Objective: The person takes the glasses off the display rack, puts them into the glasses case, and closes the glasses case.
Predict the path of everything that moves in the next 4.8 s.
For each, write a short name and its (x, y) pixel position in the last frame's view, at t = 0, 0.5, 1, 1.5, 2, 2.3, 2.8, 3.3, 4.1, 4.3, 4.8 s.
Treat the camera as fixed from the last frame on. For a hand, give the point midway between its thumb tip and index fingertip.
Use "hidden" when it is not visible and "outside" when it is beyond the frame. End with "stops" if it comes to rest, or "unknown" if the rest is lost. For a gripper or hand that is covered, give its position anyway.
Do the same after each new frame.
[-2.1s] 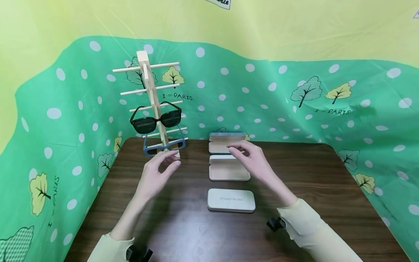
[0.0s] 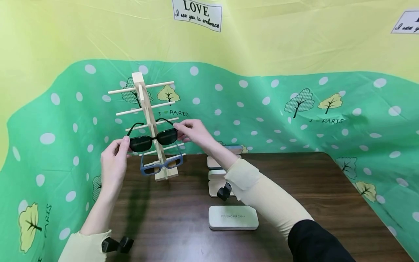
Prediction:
black sunglasses: (154, 139) (154, 141) (158, 147) (173, 159) (192, 167) (203, 172) (212, 179) (224, 186) (229, 187) stops
left hand: (134, 140) (132, 143) (135, 149) (150, 160) (174, 167) (186, 171) (196, 177) (208, 183) (214, 184) stops
right hand: (180, 128) (181, 129) (187, 133) (202, 144) (222, 156) (232, 162) (242, 171) (253, 180) (259, 182) stops

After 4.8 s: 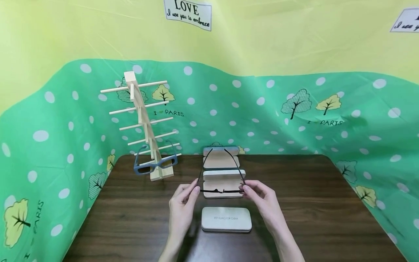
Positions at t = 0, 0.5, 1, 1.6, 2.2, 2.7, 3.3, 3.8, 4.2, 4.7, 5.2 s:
left hand: (204, 184) (204, 185) (207, 187) (207, 188) (207, 190) (208, 190) stops

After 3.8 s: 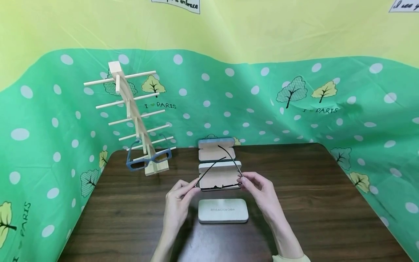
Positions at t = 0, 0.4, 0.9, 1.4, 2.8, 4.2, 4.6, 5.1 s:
right hand: (246, 179) (246, 179) (247, 177) (245, 178) (245, 179) (241, 185) stops

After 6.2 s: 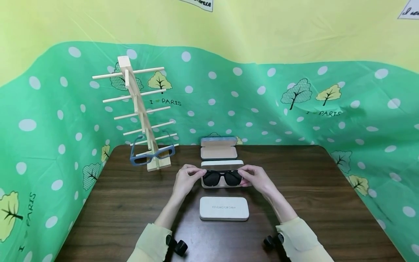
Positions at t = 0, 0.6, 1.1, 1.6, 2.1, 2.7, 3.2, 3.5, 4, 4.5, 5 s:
right hand: (245, 173) (243, 172) (243, 173) (244, 174) (244, 174) (246, 174) (246, 173) (246, 172) (248, 165) (244, 165) (243, 167)

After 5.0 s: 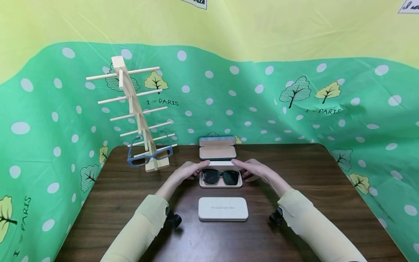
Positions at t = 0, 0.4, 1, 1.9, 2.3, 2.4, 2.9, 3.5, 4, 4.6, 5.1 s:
right hand: (242, 166) (242, 167) (242, 167) (242, 170) (242, 171) (242, 172) stops

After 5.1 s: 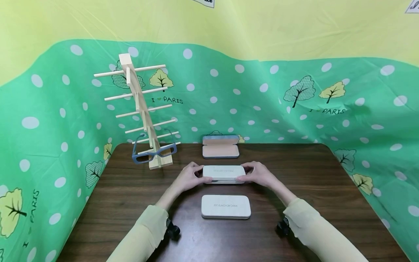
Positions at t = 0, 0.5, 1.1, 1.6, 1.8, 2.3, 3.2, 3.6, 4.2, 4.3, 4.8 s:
white glasses case: (224, 174) (223, 174) (222, 176) (222, 178) (223, 178) (207, 182) stops
left hand: (213, 173) (214, 175) (215, 178) (215, 178) (215, 178) (214, 174) (181, 168) (159, 165) (132, 156) (129, 154) (136, 154)
right hand: (245, 173) (244, 175) (244, 177) (244, 178) (245, 178) (244, 175) (225, 152) (210, 145) (194, 139) (192, 139) (183, 144)

